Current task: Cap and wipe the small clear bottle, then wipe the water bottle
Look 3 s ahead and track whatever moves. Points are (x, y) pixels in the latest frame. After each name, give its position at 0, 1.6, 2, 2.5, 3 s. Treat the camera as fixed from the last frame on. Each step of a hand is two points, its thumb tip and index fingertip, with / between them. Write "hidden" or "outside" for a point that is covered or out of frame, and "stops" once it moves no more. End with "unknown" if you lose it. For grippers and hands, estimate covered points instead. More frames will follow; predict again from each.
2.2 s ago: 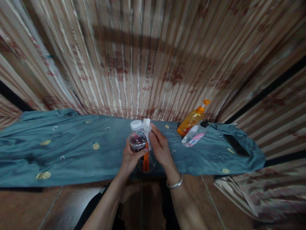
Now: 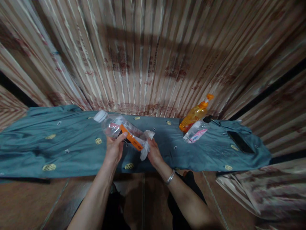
clear water bottle with white cap and orange label: (124, 133) hidden (133, 129) stops
white wipe: (147, 143) (146, 144) (174, 135) (146, 143) (171, 147)
right hand: (147, 136)/(144, 135) (152, 154)/(145, 144) (178, 143)/(173, 138) (152, 150)/(143, 143) (172, 157)/(166, 149)

